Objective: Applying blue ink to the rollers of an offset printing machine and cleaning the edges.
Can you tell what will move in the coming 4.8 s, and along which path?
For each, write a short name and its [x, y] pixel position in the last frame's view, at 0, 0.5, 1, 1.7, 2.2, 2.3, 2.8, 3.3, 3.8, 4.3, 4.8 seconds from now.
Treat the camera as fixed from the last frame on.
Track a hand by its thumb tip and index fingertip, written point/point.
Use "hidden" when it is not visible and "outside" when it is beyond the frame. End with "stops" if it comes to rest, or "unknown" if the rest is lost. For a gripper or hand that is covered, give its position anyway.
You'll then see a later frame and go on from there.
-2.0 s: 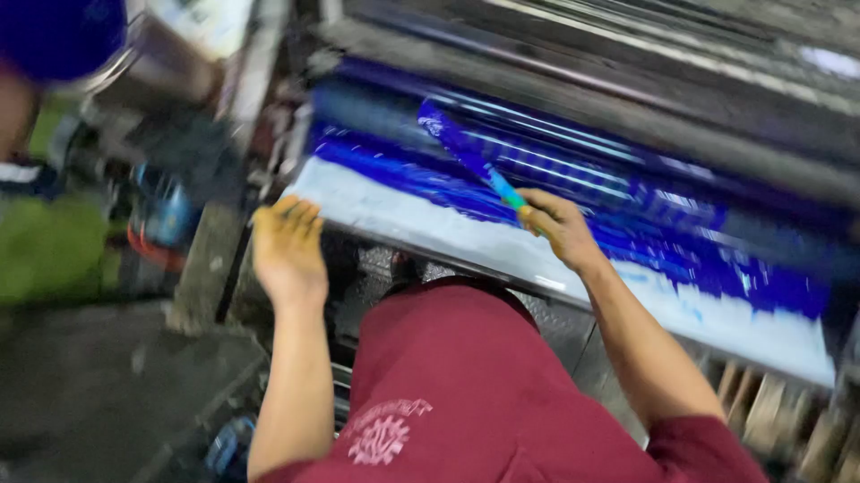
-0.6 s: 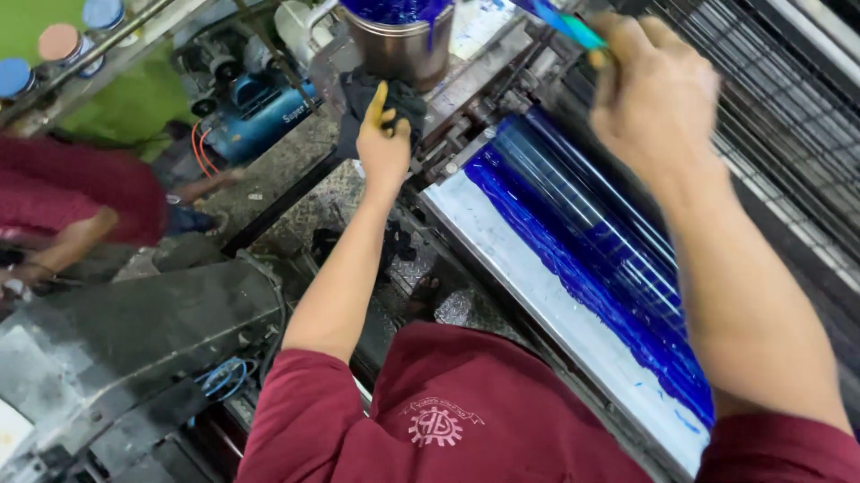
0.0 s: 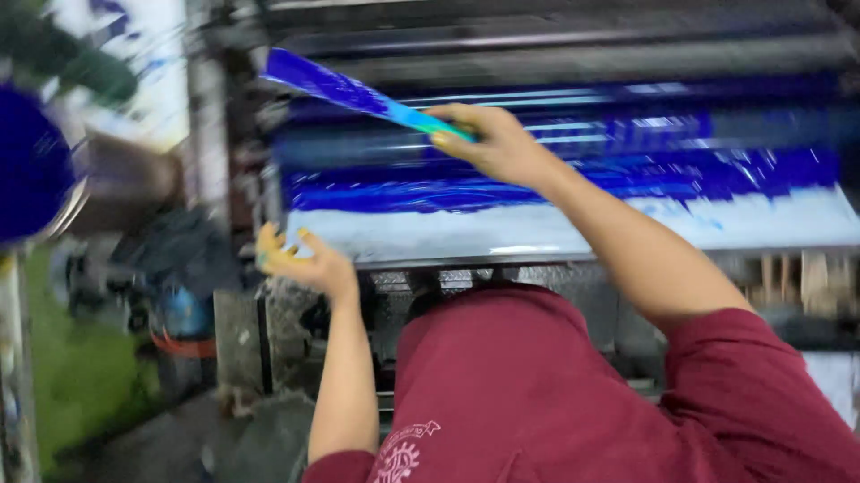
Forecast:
ink spatula with teal handle: [376, 105] outside [823, 193] [768, 193] [732, 184] [707, 183] [557, 179] [310, 114] [47, 146] [96, 122] [39, 136]
left hand: [301, 232]/[265, 228] [290, 202]/[255, 203] [307, 195]/[281, 193] [319, 200]/[302, 202] [299, 210]/[284, 212] [298, 210]/[279, 214] [293, 212]/[277, 211] [277, 235]/[246, 226] [200, 202]/[116, 193] [182, 227]/[110, 215] [224, 300]/[170, 306]
right hand: [435, 142]/[427, 119] outside outside [809, 210]/[805, 192] [772, 206]/[772, 184] [743, 207]/[746, 183] [599, 203]/[580, 202] [372, 158]/[359, 125] [156, 137]/[99, 128] [212, 88]/[144, 83] [111, 128]/[78, 107]

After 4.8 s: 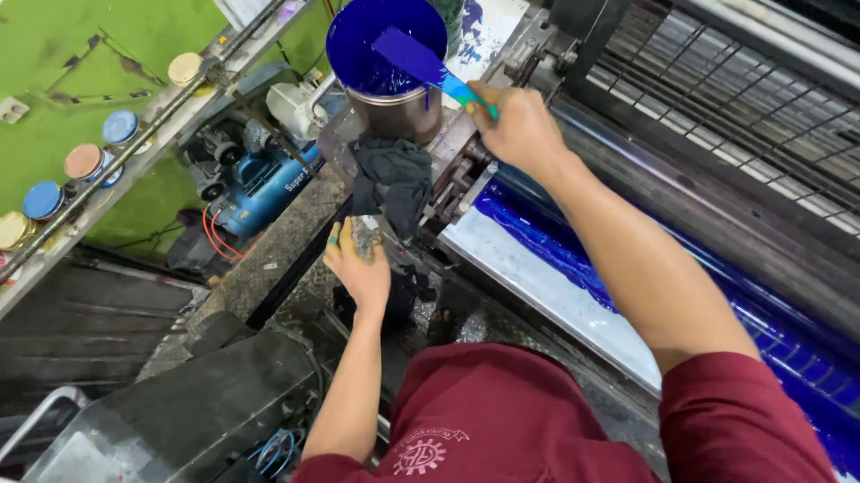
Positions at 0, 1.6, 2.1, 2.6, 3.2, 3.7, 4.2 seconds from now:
ink spatula with teal handle: [441, 78] hidden hidden outside [769, 476] [711, 382] [579, 169]
left hand: [376, 245]/[347, 218] [495, 247]/[483, 223] [507, 262]/[493, 236] [505, 272]/[489, 246] [495, 271]/[485, 247] [491, 278]/[486, 255] [415, 205]/[392, 180]

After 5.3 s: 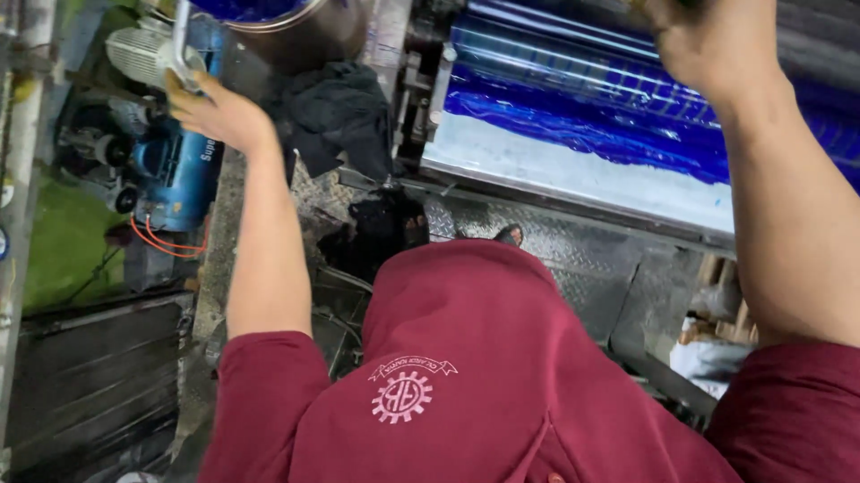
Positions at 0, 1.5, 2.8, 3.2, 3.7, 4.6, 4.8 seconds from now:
ink spatula with teal handle: hidden [555, 122] [483, 121] [513, 140] [492, 47] outside outside
large dark gray rag: [336, 118] [336, 118] [336, 118] [336, 118] [337, 120] [293, 161] [276, 193]
left hand: [197, 69]/[168, 71] [187, 71]/[176, 70] [211, 67]/[193, 66] [201, 70]/[185, 68] [365, 126]/[283, 108] [284, 175]/[293, 154] [238, 193]/[274, 157]
right hand: [669, 19]/[674, 15] [602, 133]/[598, 123] [512, 163]/[507, 126] [532, 193]/[554, 160] [519, 99]/[523, 58] [647, 26]/outside [545, 87]/[546, 62]

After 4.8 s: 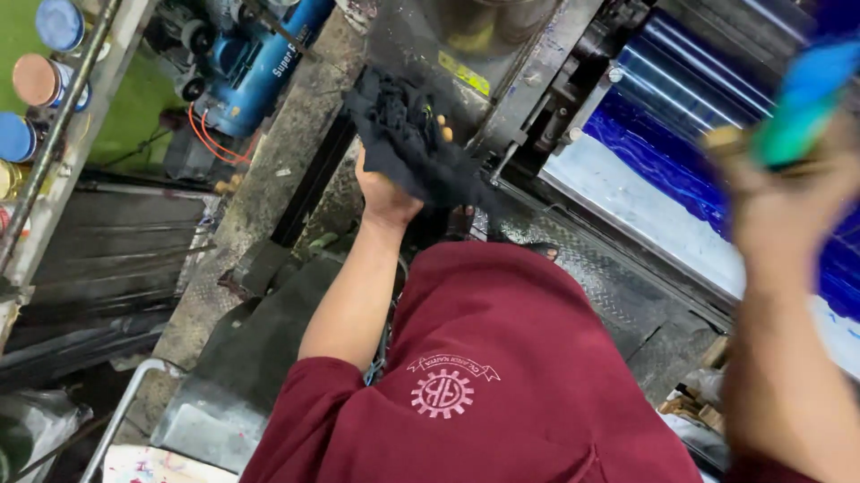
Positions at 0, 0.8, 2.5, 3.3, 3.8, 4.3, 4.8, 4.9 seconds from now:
ink spatula with teal handle: [820, 74] [617, 66] [465, 200] hidden hidden hidden hidden hidden
large dark gray rag: [410, 141] [447, 156] [425, 181] [441, 215] [397, 266] [438, 293] [429, 180] [436, 158]
left hand: [369, 124]/[418, 104] [371, 188]/[396, 165] [441, 222]/[399, 162] [424, 217]/[414, 200] [402, 265]/[385, 264] [457, 299]/[429, 301] [455, 337]/[434, 332] [469, 342]/[449, 339]
right hand: [717, 150]/[731, 127] [547, 114]/[544, 122] [467, 169]/[460, 175] unknown

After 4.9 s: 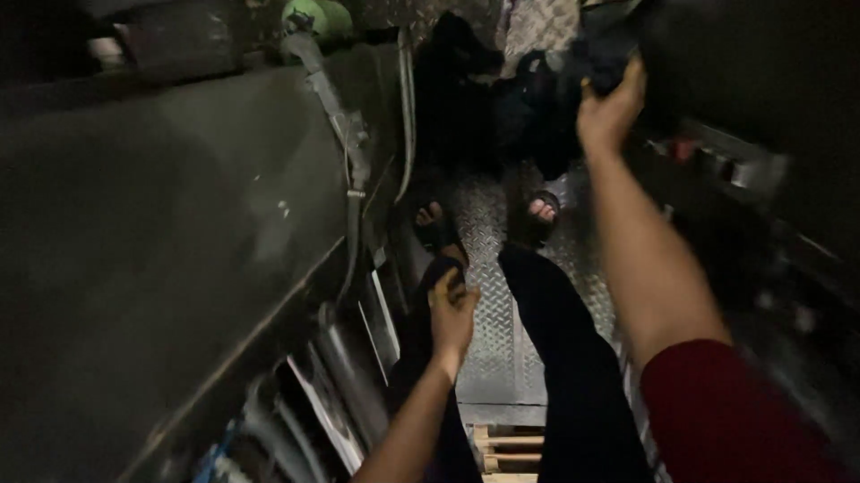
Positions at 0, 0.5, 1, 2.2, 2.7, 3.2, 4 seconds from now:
small dark cloth wad: hidden hidden [547, 126] [420, 259] [431, 275] [370, 269] [430, 169]
long dark cloth strip: hidden hidden hidden hidden [552, 158] [510, 194] outside
left hand: [476, 286]/[456, 267] [533, 294]/[519, 268] [498, 292]/[493, 276] [425, 260]/[403, 263] [433, 277]/[423, 264] [383, 250]/[380, 235] [557, 161]/[556, 132]
right hand: [584, 80]/[631, 48] [546, 29]/outside [570, 134]/[562, 117] [494, 136]/[499, 119] [549, 164]/[569, 134] [672, 109]/[665, 79] unknown

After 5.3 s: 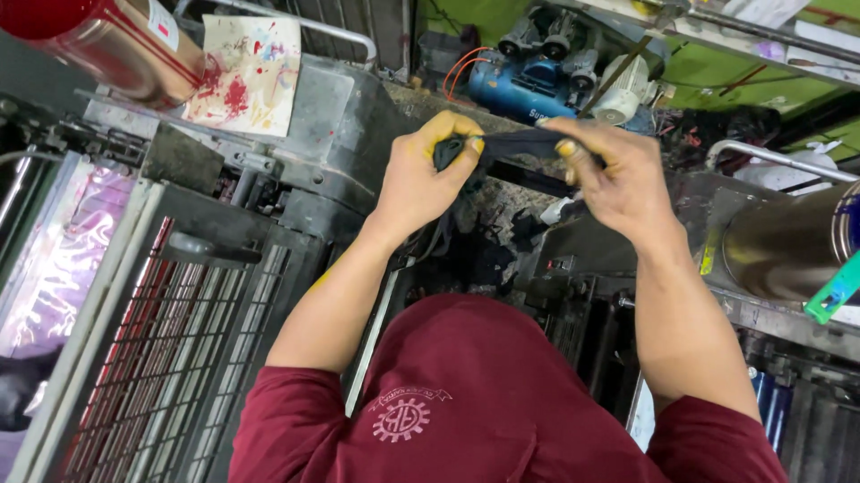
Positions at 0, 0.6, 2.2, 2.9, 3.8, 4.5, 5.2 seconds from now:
small dark cloth wad: [453, 154] [457, 186] [497, 184] [519, 213] [434, 275] [514, 249] [696, 354]
long dark cloth strip: [521, 142] [569, 120] [592, 257] [590, 258] [496, 204] [518, 257] [692, 361]
left hand: [481, 149]/[479, 138] [486, 204]/[479, 189] [495, 158]/[516, 165] [515, 208]/[525, 198] [448, 290]/[450, 280] [529, 265]/[537, 236] [698, 314]/[711, 326]
right hand: [559, 154]/[548, 130] [605, 104]/[609, 77] unknown

